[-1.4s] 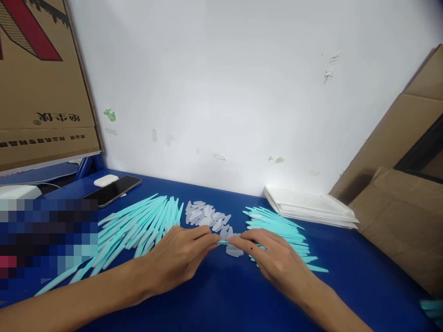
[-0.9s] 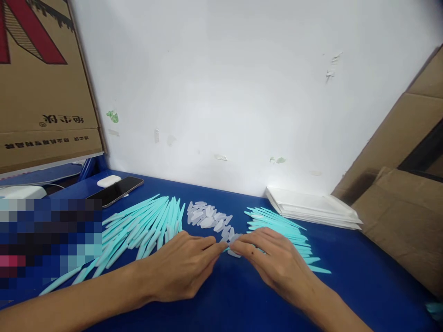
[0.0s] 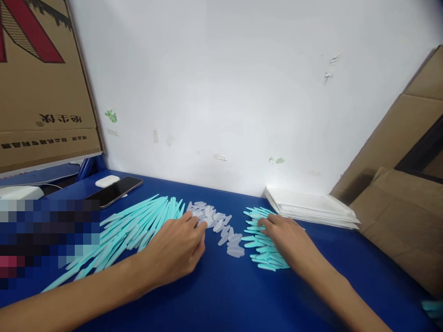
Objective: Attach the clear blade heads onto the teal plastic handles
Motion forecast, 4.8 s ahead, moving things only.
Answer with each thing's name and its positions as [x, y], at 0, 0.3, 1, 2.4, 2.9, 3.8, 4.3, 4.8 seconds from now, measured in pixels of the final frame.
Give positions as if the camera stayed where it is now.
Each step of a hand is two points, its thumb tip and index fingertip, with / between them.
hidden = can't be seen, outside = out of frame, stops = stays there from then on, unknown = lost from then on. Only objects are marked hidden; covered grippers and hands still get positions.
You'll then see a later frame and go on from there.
teal plastic handle: hidden hidden [243, 231] [230, 236] [178, 209] hidden hidden hidden
teal plastic handle: hidden hidden hidden hidden hidden [251, 223] [239, 239] [238, 237]
left hand: [199, 236]/[199, 240] [212, 262]/[230, 240] [199, 244]/[202, 252] [208, 245]/[222, 241] [173, 221]/[172, 228] [205, 250]/[212, 239] [210, 250]/[223, 240] [202, 247]/[215, 247]
right hand: [272, 231]/[262, 229] [271, 228]/[260, 229] [265, 235]/[240, 228] [246, 242]/[232, 230] [267, 228]/[260, 223] [260, 224]/[253, 221] [250, 241]/[239, 236] [251, 239]/[238, 235]

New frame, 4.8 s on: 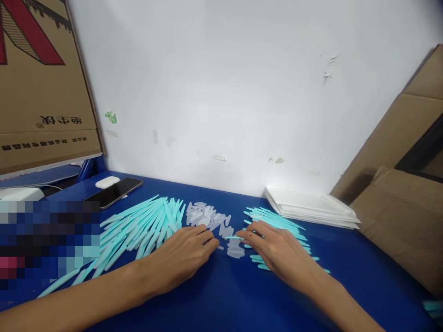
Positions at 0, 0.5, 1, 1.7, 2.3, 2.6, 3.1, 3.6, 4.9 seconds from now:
teal plastic handle: [238, 238] [237, 240] [237, 236] [231, 247] [224, 260] [224, 251] [179, 203] [184, 209] [189, 216]
clear blade head: [219, 247] [212, 230] [219, 232] [220, 245] [214, 258] hidden hidden hidden [194, 229]
left hand: [202, 248]/[216, 248] [217, 233]/[218, 234] [223, 232]/[219, 234] [228, 249]/[222, 253] [225, 260]/[213, 269] [214, 260]/[207, 268] [177, 223]/[171, 237] [188, 222]/[173, 238] [206, 252]/[221, 253]
right hand: [251, 239]/[238, 235] [251, 242]/[236, 238] [250, 240]/[236, 233] [253, 251]/[228, 239] [253, 260]/[219, 250] [254, 242]/[232, 231] [261, 226]/[260, 225] [263, 230]/[262, 229] [254, 237]/[240, 232]

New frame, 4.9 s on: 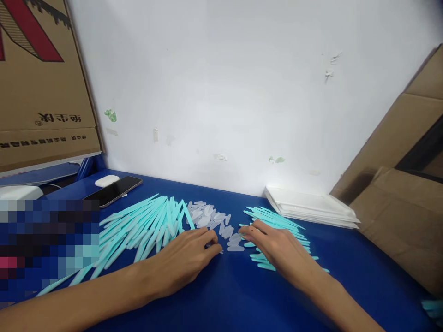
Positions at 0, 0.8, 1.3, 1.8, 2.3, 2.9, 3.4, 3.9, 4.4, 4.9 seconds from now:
teal plastic handle: [248, 227] [242, 241] [237, 242] [240, 251] [235, 244] [234, 264] [185, 197] hidden hidden hidden
clear blade head: [220, 252] [224, 244] [225, 242] [227, 251] [223, 242] hidden hidden hidden hidden hidden
left hand: [206, 251]/[221, 252] [217, 246]/[222, 244] [215, 245]/[227, 239] [219, 255]/[230, 249] [216, 245]/[229, 237] [220, 268]/[233, 263] [182, 215]/[186, 214] [201, 231]/[197, 230] [191, 229]/[187, 233] [188, 225]/[183, 232]
right hand: [254, 236]/[240, 231] [244, 246]/[235, 239] [242, 247]/[229, 236] [235, 259]/[228, 243] [241, 249]/[248, 254] [234, 266]/[246, 275] [257, 227]/[248, 207] [249, 240]/[235, 220] [250, 239]/[236, 223] [252, 238]/[241, 225]

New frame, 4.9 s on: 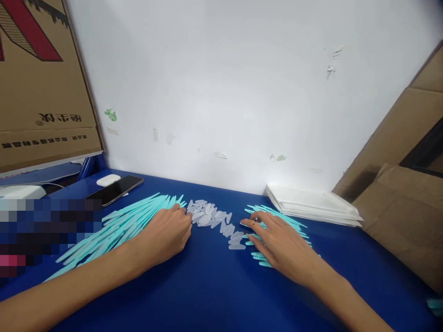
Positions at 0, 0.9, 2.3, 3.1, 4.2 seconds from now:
teal plastic handle: hidden hidden [242, 226] [243, 231] [239, 239]
clear blade head: hidden [237, 246] [228, 260] [224, 242] [222, 238]
left hand: [189, 223]/[183, 230] [184, 216]/[186, 217] [216, 262]/[225, 256] [201, 246]/[219, 243] [213, 239]/[219, 237]
right hand: [253, 236]/[242, 224] [256, 231]/[250, 225] [254, 229]/[245, 225] [247, 236]/[244, 229] [242, 246]/[236, 235]

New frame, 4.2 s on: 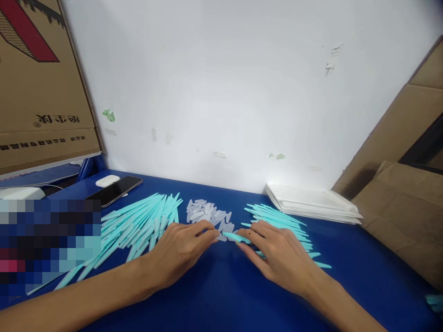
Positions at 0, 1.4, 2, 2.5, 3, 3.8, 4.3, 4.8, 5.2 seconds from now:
teal plastic handle: [238, 239] [231, 245] [229, 257] [204, 198] [174, 199] hidden hidden hidden hidden
clear blade head: [221, 238] [221, 241] [223, 255] hidden hidden hidden hidden hidden hidden
teal plastic handle: hidden hidden hidden hidden hidden hidden [251, 225] [234, 234] [229, 239]
clear blade head: hidden hidden hidden hidden hidden hidden [224, 251] [215, 234] [220, 238]
left hand: [211, 239]/[218, 237] [215, 241]/[221, 236] [216, 257]/[222, 258] [186, 206]/[190, 204] [173, 210]/[176, 213] [220, 277]/[242, 247] [210, 252]/[225, 250] [207, 235]/[213, 236] [214, 241]/[223, 238]
right hand: [241, 245]/[235, 235] [238, 250]/[226, 238] [236, 259]/[223, 253] [265, 223]/[256, 219] [260, 224]/[253, 221] [261, 227]/[256, 227] [262, 225]/[259, 228] [261, 233]/[240, 232] [246, 242]/[233, 238]

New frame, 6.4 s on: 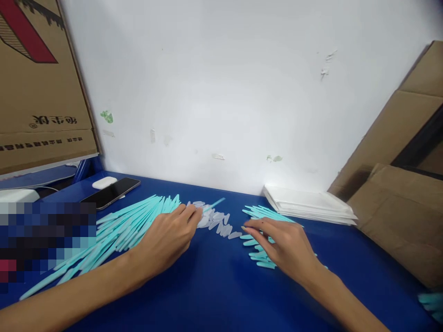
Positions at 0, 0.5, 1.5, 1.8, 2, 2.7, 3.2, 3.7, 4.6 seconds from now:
teal plastic handle: [211, 206] [232, 235] [225, 247] [206, 202] [186, 201] [167, 210] [164, 216] stops
clear blade head: hidden [216, 235] hidden hidden hidden hidden [180, 229] [180, 229] hidden
teal plastic handle: hidden hidden hidden hidden hidden [254, 240] [254, 240] [254, 241] [237, 237]
clear blade head: hidden hidden hidden [234, 235] [234, 235] [234, 235] [224, 258] [224, 264] [220, 236]
left hand: [185, 221]/[197, 215] [212, 236]/[219, 230] [212, 253]/[229, 239] [191, 230]/[197, 231] [178, 220]/[179, 227] [191, 222]/[184, 228] [215, 265]/[228, 252] [216, 261]/[224, 261] [211, 238]/[216, 237]
right hand: [248, 231]/[248, 229] [244, 239]/[240, 235] [240, 246]/[234, 246] [254, 227]/[246, 223] [253, 231]/[249, 234] [256, 234]/[255, 238] [242, 251]/[226, 247] [260, 242]/[259, 241] [246, 239]/[240, 239]

